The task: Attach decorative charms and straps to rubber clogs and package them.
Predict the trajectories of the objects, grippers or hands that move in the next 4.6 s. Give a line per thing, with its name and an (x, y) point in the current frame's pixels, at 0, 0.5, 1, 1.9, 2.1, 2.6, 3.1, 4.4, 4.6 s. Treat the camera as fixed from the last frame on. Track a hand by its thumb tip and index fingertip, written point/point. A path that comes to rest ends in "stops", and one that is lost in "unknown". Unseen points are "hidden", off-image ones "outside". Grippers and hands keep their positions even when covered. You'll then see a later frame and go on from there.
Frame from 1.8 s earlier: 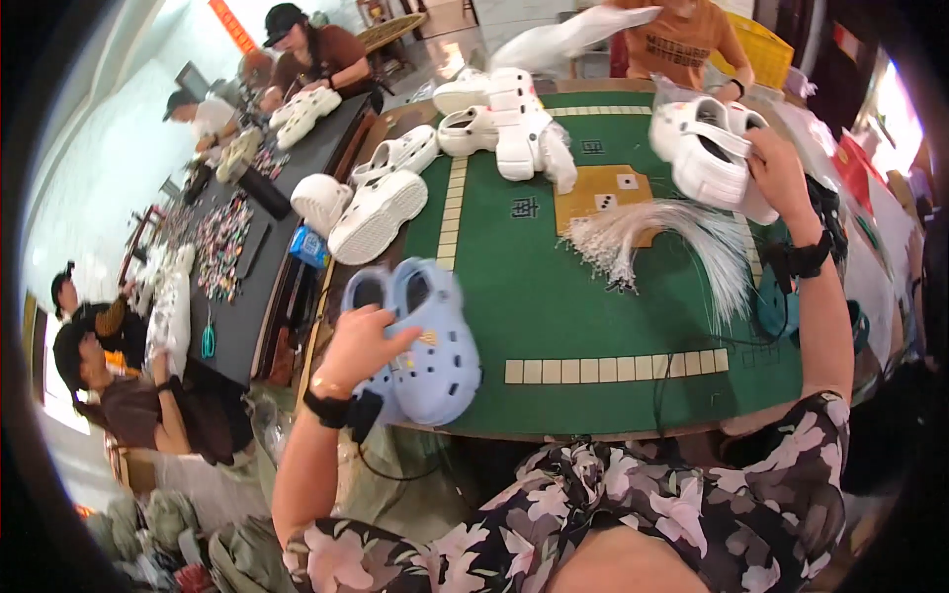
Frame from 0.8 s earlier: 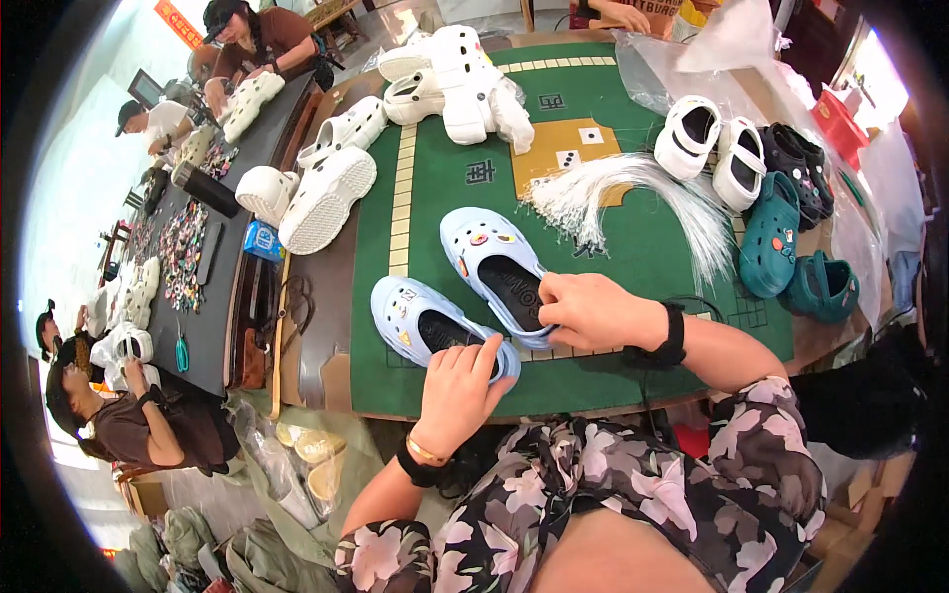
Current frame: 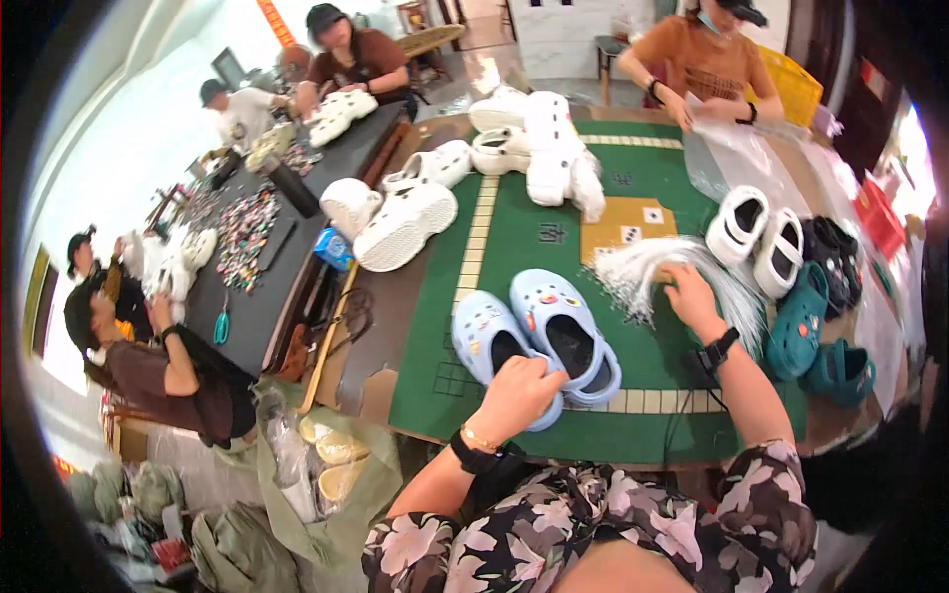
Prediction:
thin white plastic tie: hidden (670, 270) (681, 301) (543, 396) (532, 390) (517, 383) (581, 391) (561, 341) (559, 339)
left hand: (550, 388)/(558, 382) (526, 397)/(525, 359) (514, 395)/(504, 364) (504, 392)/(501, 381) (506, 385)/(508, 379) (446, 358)/(454, 355) (564, 357)/(567, 348) (552, 344)/(553, 338) (544, 342)/(548, 335)
right hand: (668, 290)/(664, 270) (671, 277)/(673, 276) (688, 307)/(688, 307) (552, 404)/(556, 403) (543, 405)/(546, 400) (580, 406)/(581, 401) (588, 456)/(583, 450) (567, 351)/(569, 338) (572, 348)/(571, 340)

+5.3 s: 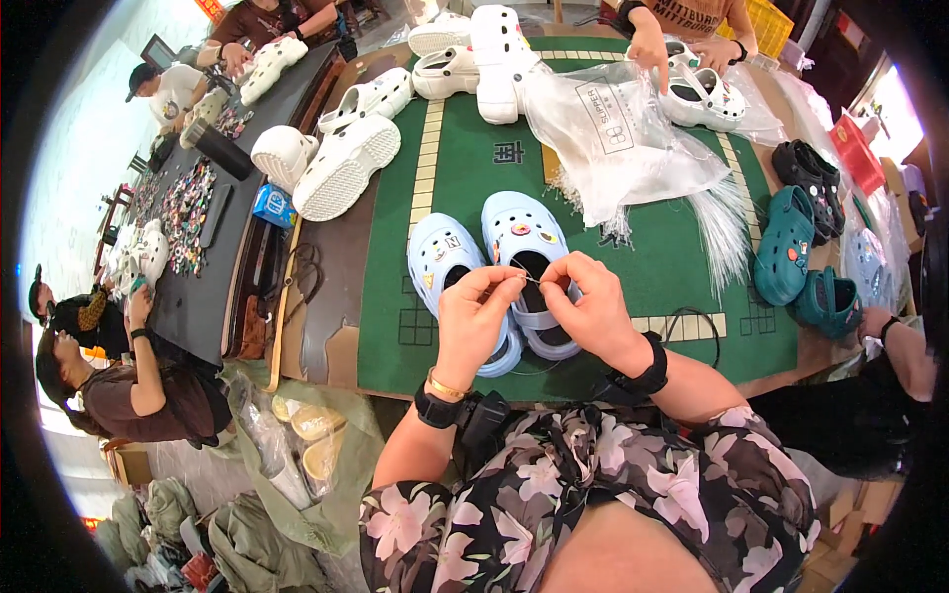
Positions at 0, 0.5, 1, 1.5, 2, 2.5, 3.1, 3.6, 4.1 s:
light blue clog with pale charms: (449, 274) (449, 274) (449, 274) (449, 274) (449, 274) (449, 274) (522, 309) (752, 135) (776, 168)
light blue clog with colorful charms: (529, 259) (529, 259) (529, 259) (529, 259) (527, 267) (530, 264) (557, 249) (733, 100) (734, 124)
white clog with strawberry and yellow charms: (347, 168) (347, 168) (347, 168) (347, 168) (347, 168) (339, 175) (374, 169) (462, 272) (492, 276)
left hand: (515, 282)/(518, 274) (523, 291)/(523, 285) (526, 293)/(523, 282) (527, 303)/(522, 297) (494, 280)/(469, 244) (319, 212)/(283, 200) (366, 219)/(330, 198) (479, 349)/(456, 311) (444, 261)/(439, 225)
right hand: (549, 287)/(552, 284) (546, 293)/(548, 289) (549, 286)/(553, 285) (541, 305)/(547, 298) (536, 307)/(540, 279) (518, 359)/(496, 328) (551, 331)/(546, 312) (794, 146)/(795, 122) (736, 204)/(734, 185)

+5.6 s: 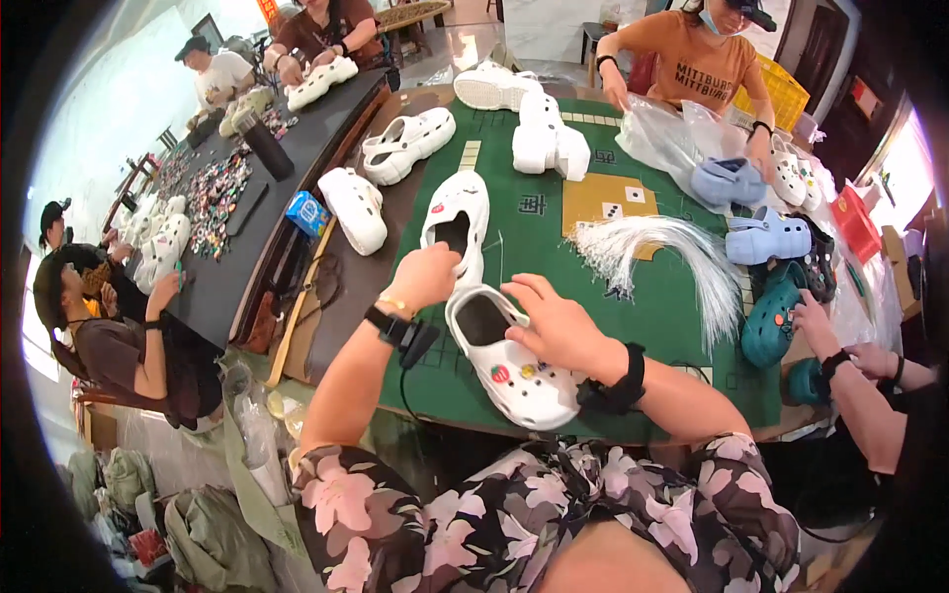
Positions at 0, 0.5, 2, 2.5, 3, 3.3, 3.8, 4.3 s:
white clog with strawberry and yellow charms: (512, 359) (511, 392) (546, 316) (548, 327) stops
white clog with strawberry and pale charms: (455, 227) (438, 285) (459, 312) (463, 321) (462, 331) stops
thin white plastic tie: hidden hidden hidden hidden hidden (633, 272) (663, 304) (561, 423)
left hand: (449, 271)/(447, 269) (420, 340)/(419, 333) (519, 376)/(518, 349) (498, 384)/(494, 342) (460, 377)/(448, 331) (464, 382)/(456, 341) (451, 374)/(446, 355) (460, 369)/(462, 363)
right hand: (508, 337)/(507, 296) (533, 380)/(530, 372) (533, 380)/(537, 348) (653, 277)/(651, 254) (637, 275)/(635, 264) (638, 278)/(641, 276) (678, 311)/(677, 311) (574, 426)/(578, 424)

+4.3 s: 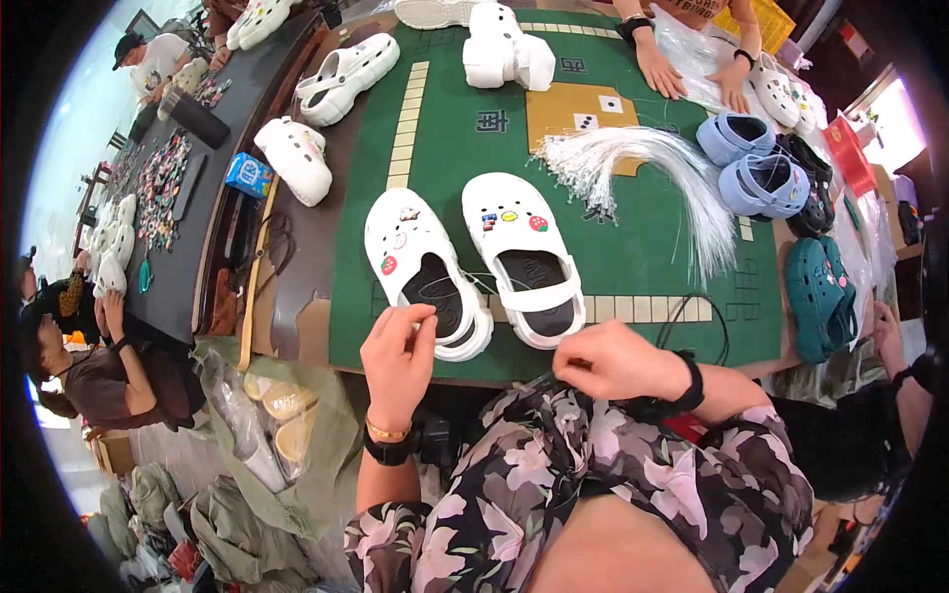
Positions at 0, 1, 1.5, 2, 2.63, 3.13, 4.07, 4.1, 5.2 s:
thin white plastic tie: (549, 371) (476, 327) (475, 320) (470, 317) (500, 297) (569, 307) (567, 265) (562, 264) (541, 254)
left hand: (428, 319)/(428, 312) (463, 335)/(465, 330) (448, 325)/(456, 320) (458, 323)/(465, 318) (404, 276)/(407, 263) (554, 261)/(561, 257) (542, 261)/(544, 255) (544, 261)/(546, 254) (541, 272)/(531, 216)
right hand: (564, 374)/(569, 370) (483, 334)/(492, 333) (490, 339)/(498, 334) (480, 329)/(491, 329) (610, 314)/(607, 310) (578, 373)/(571, 365) (580, 283)/(582, 262) (575, 275)/(579, 253) (551, 254)/(552, 253)

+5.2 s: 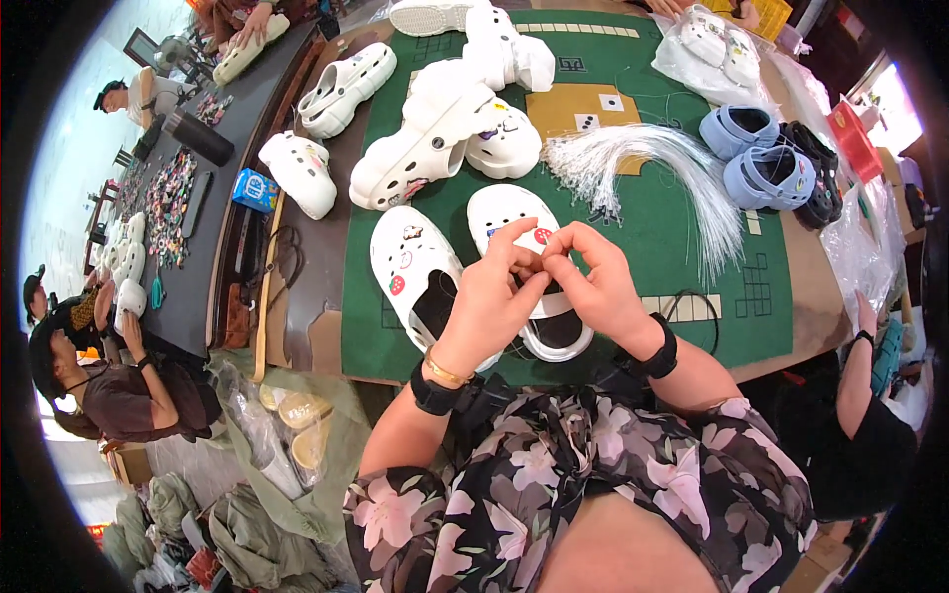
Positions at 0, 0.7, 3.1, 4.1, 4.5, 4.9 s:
left hand: (543, 279)/(530, 223) (527, 271)/(523, 268) (522, 278)/(520, 275) stops
right hand: (551, 260)/(552, 260) (553, 277)/(560, 279) (557, 284)/(563, 288) (555, 285)/(561, 289) (549, 285)/(553, 288) (550, 276)/(555, 280)

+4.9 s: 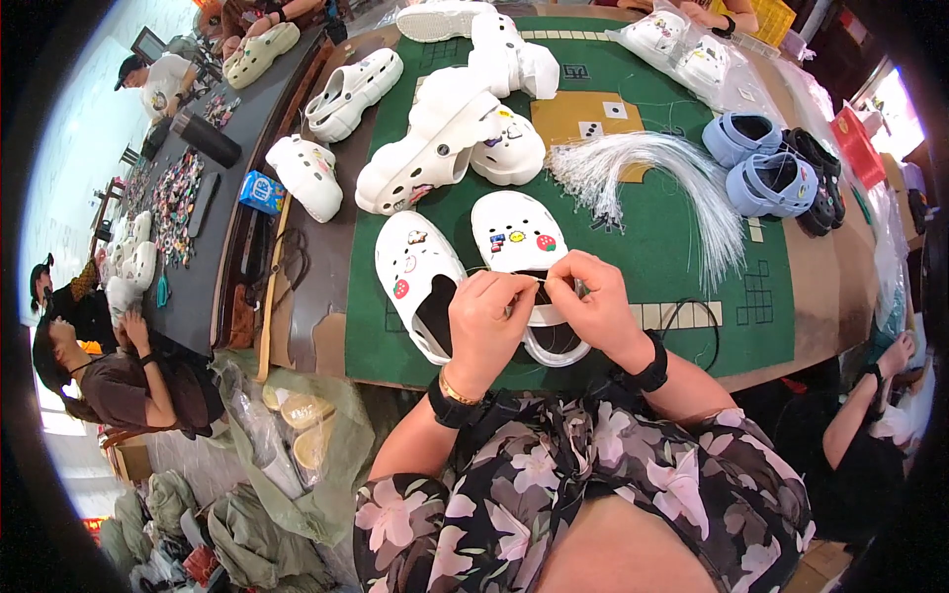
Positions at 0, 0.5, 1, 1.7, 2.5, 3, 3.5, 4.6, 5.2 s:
white clog with strawberry and yellow charms: (529, 267) (529, 267) (524, 272) (686, 188) (798, 165) stops
white clog with strawberry and pale charms: (424, 280) (424, 280) (424, 280) (677, 231) (825, 196) stops
chunky white clog with pink cartoon charms: (423, 153) (423, 153) (423, 153) (423, 153) (416, 171) (461, 306) (456, 310) (521, 243) (521, 243)
chunky white clog with purple bow charm: (507, 147) (507, 147) (507, 147) (507, 147) (507, 147) (447, 139) (474, 209) (444, 265) (448, 266)
thin white plastic tie: (541, 279) (537, 279) (482, 304) hidden hidden hidden hidden hidden hidden
thin white plastic tie: hidden hidden hidden hidden hidden hidden hidden (685, 214) (651, 253)
left hand: (528, 288)/(526, 285) (530, 293)/(529, 288) (425, 292)/(418, 269) (407, 267)/(400, 241) (444, 207)/(441, 205) (434, 276)/(416, 282) (442, 297)/(431, 288) (475, 285)/(453, 288) (489, 330)/(494, 317)
right hand: (552, 281)/(558, 285) (546, 285)/(550, 288) (529, 331)/(526, 270) (697, 198)/(702, 177) (761, 150)/(764, 125) (499, 164)/(492, 114) (519, 213)/(505, 170) (695, 222)/(687, 213) (663, 257)/(666, 253)

